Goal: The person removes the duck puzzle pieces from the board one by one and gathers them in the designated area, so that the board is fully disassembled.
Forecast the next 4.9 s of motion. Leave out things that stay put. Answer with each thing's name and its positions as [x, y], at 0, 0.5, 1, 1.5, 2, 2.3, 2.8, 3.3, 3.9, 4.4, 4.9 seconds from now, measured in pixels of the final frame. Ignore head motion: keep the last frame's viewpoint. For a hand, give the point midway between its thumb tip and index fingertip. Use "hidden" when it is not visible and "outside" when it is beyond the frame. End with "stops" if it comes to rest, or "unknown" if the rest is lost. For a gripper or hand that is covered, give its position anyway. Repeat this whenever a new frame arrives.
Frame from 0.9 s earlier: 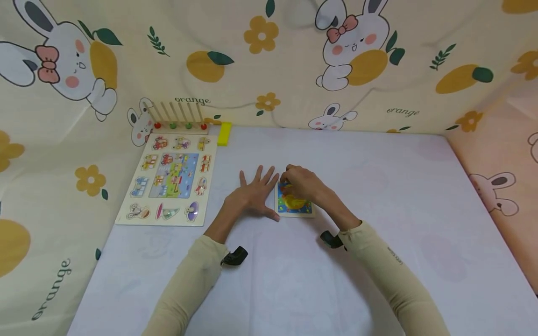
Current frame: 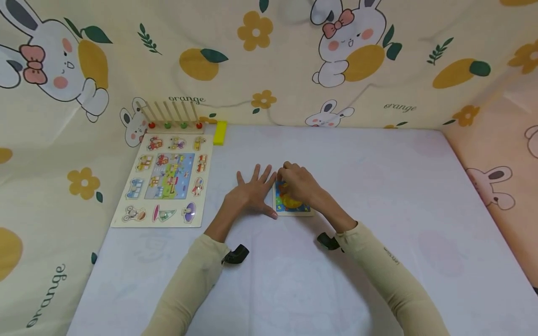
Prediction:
blue corner puzzle piece with beak tip: hidden [281, 185] [293, 171] [321, 155] [321, 170] [321, 170] [321, 171] [322, 170] hidden hidden hidden
right hand: [284, 189] [283, 186] [297, 169] [325, 153] [327, 168] [328, 167] [327, 167] [326, 170] [317, 165] [294, 178] [293, 189]

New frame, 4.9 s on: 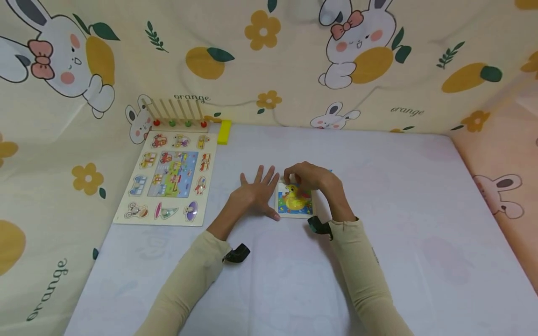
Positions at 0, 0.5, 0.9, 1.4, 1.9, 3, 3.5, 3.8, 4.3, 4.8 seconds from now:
duck head puzzle piece: [294, 189] [294, 188] [294, 187] [294, 184] [319, 167] [340, 173] stops
right hand: [297, 190] [296, 191] [297, 190] [297, 187] [321, 170] [346, 173] [344, 175] [343, 175] [343, 171] [330, 172]

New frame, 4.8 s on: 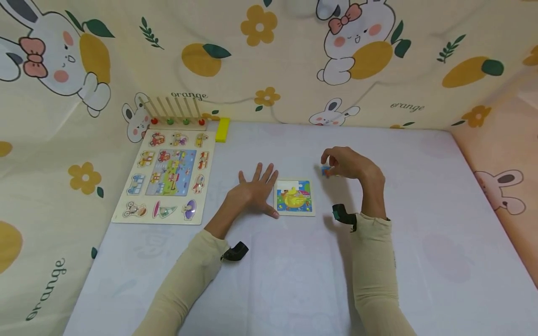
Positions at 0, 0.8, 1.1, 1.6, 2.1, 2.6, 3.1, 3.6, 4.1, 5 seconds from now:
blue and green corner puzzle piece: [304, 186] [304, 186] [304, 185] [303, 181] [320, 160] [361, 162] [355, 174] [353, 173] stops
right hand: [329, 170] [306, 187] [304, 186] [306, 187] [320, 171] [360, 166] [361, 176] [358, 175] [355, 173] [350, 167]

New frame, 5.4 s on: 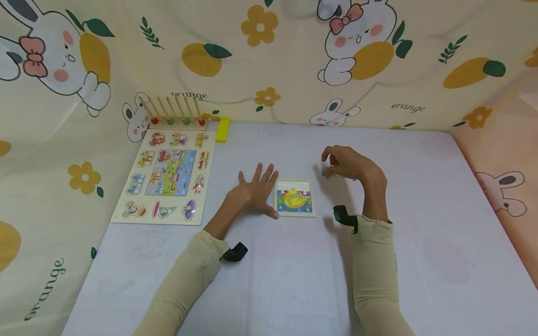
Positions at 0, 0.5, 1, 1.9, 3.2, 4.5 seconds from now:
duck chest edge puzzle piece: [282, 196] [282, 196] [282, 194] [282, 193] [328, 185] [327, 182]
right hand: [328, 168] [294, 187] [291, 200] [286, 194] [338, 188] [339, 182]

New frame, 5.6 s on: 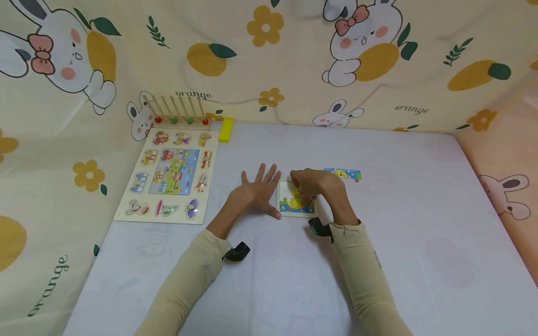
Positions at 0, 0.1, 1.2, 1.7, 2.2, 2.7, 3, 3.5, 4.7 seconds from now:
yellow duck body puzzle piece: [297, 195] [297, 195] [296, 193] [329, 172] [346, 183] stops
right hand: [304, 197] [304, 198] [301, 193] [336, 170] [355, 179] [353, 180] [355, 189] [354, 191] [325, 189]

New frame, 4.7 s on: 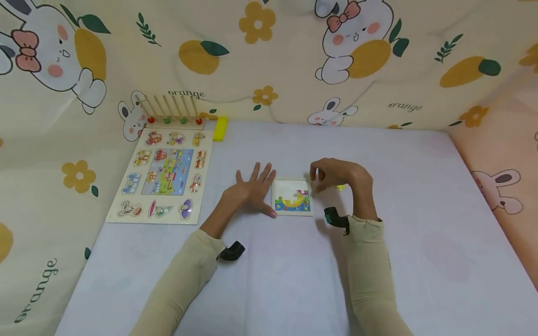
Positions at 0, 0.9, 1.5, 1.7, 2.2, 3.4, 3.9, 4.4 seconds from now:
pink and blue duck tail puzzle piece: [303, 194] [302, 194] [302, 193] [301, 193] [301, 192] [352, 181] stops
right hand: [320, 187] [310, 194] [309, 190] [308, 190] [307, 191] [359, 180] stops

